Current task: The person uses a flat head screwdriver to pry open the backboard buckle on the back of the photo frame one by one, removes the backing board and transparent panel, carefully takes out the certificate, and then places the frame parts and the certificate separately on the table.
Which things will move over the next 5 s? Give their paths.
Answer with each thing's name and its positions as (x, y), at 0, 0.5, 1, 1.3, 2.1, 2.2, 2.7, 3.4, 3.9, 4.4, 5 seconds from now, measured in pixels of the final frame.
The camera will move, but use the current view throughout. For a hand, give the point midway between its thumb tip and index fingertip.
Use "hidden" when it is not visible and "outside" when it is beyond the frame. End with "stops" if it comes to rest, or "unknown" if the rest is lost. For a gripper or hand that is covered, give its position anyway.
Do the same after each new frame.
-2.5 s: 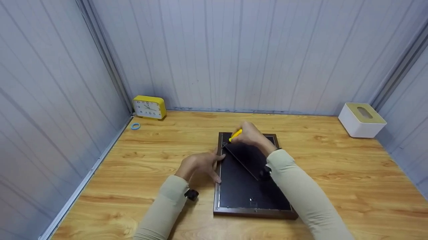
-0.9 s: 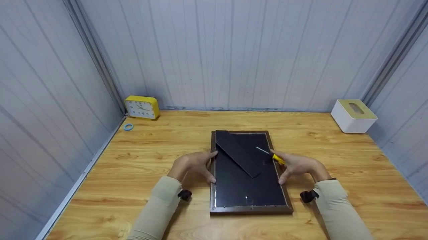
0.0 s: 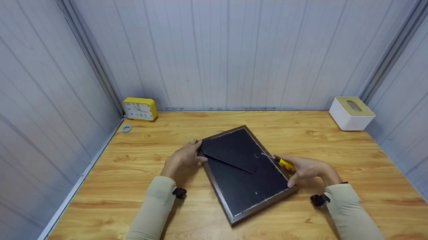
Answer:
yellow-handled screwdriver: (280, 161) (291, 148) (289, 152) (288, 153) (285, 153) (285, 153) (286, 154) (288, 154) (290, 150) (265, 142) (237, 146)
left hand: (203, 148) (196, 156) (199, 156) (199, 173) (201, 161) (201, 162) (202, 165) (203, 163) stops
right hand: (278, 168) (287, 159) (285, 161) (283, 157) (282, 161) (282, 160) (283, 160) (284, 161) (286, 154) (265, 143) (236, 147)

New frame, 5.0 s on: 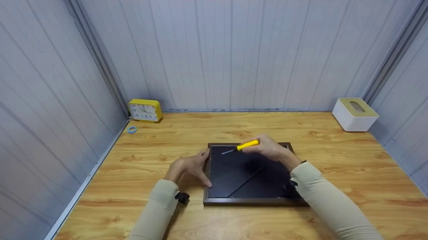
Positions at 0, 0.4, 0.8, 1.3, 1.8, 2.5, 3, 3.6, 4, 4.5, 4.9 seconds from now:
yellow-handled screwdriver: (241, 147) (231, 149) (230, 150) (228, 150) (227, 145) (212, 136) (222, 137) (209, 135) (207, 135) (227, 151) (269, 146)
right hand: (239, 147) (230, 150) (230, 151) (229, 151) (224, 146) (210, 142) (218, 142) (207, 141) (206, 141) (228, 151) (263, 152)

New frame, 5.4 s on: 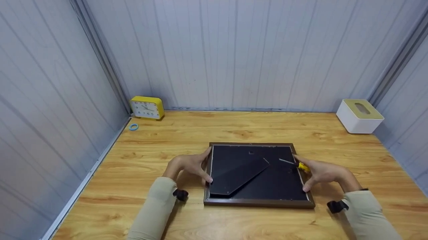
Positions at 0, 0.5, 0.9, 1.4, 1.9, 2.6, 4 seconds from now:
yellow-handled screwdriver: (297, 165) (295, 160) (296, 162) (294, 163) (288, 175) (290, 168) (296, 157)
brown photo frame with black backing: (255, 173) (256, 171) (256, 171) (256, 173) (257, 175) (261, 177) (268, 173)
left hand: (210, 161) (211, 162) (207, 157) (210, 168) (214, 159) (223, 170) (233, 176)
right hand: (295, 170) (292, 164) (291, 163) (292, 170) (289, 180) (291, 174) (293, 163)

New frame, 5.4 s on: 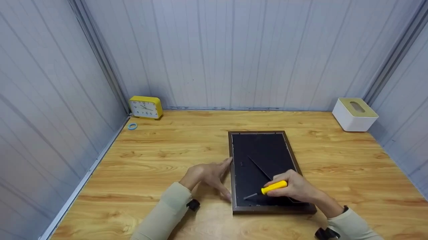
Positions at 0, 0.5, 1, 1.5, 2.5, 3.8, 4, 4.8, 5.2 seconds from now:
yellow-handled screwdriver: (267, 189) (262, 192) (259, 190) (250, 183) (260, 186) (250, 141) stops
left hand: (230, 174) (231, 176) (232, 177) (232, 177) (231, 177) (236, 156) unknown
right hand: (265, 190) (261, 192) (258, 190) (245, 186) (261, 185) (252, 142) stops

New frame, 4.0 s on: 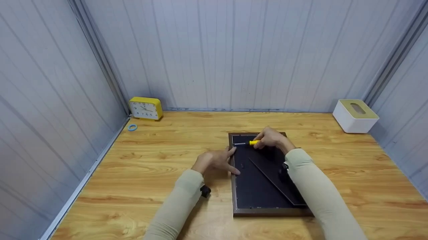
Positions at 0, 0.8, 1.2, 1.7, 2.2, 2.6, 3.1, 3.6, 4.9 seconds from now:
yellow-handled screwdriver: (250, 143) (249, 141) (249, 141) (248, 139) (246, 134) (242, 129) (235, 127) (235, 127) (272, 155)
right hand: (252, 143) (250, 141) (251, 142) (249, 140) (244, 134) (239, 132) (232, 131) (232, 131) (275, 158)

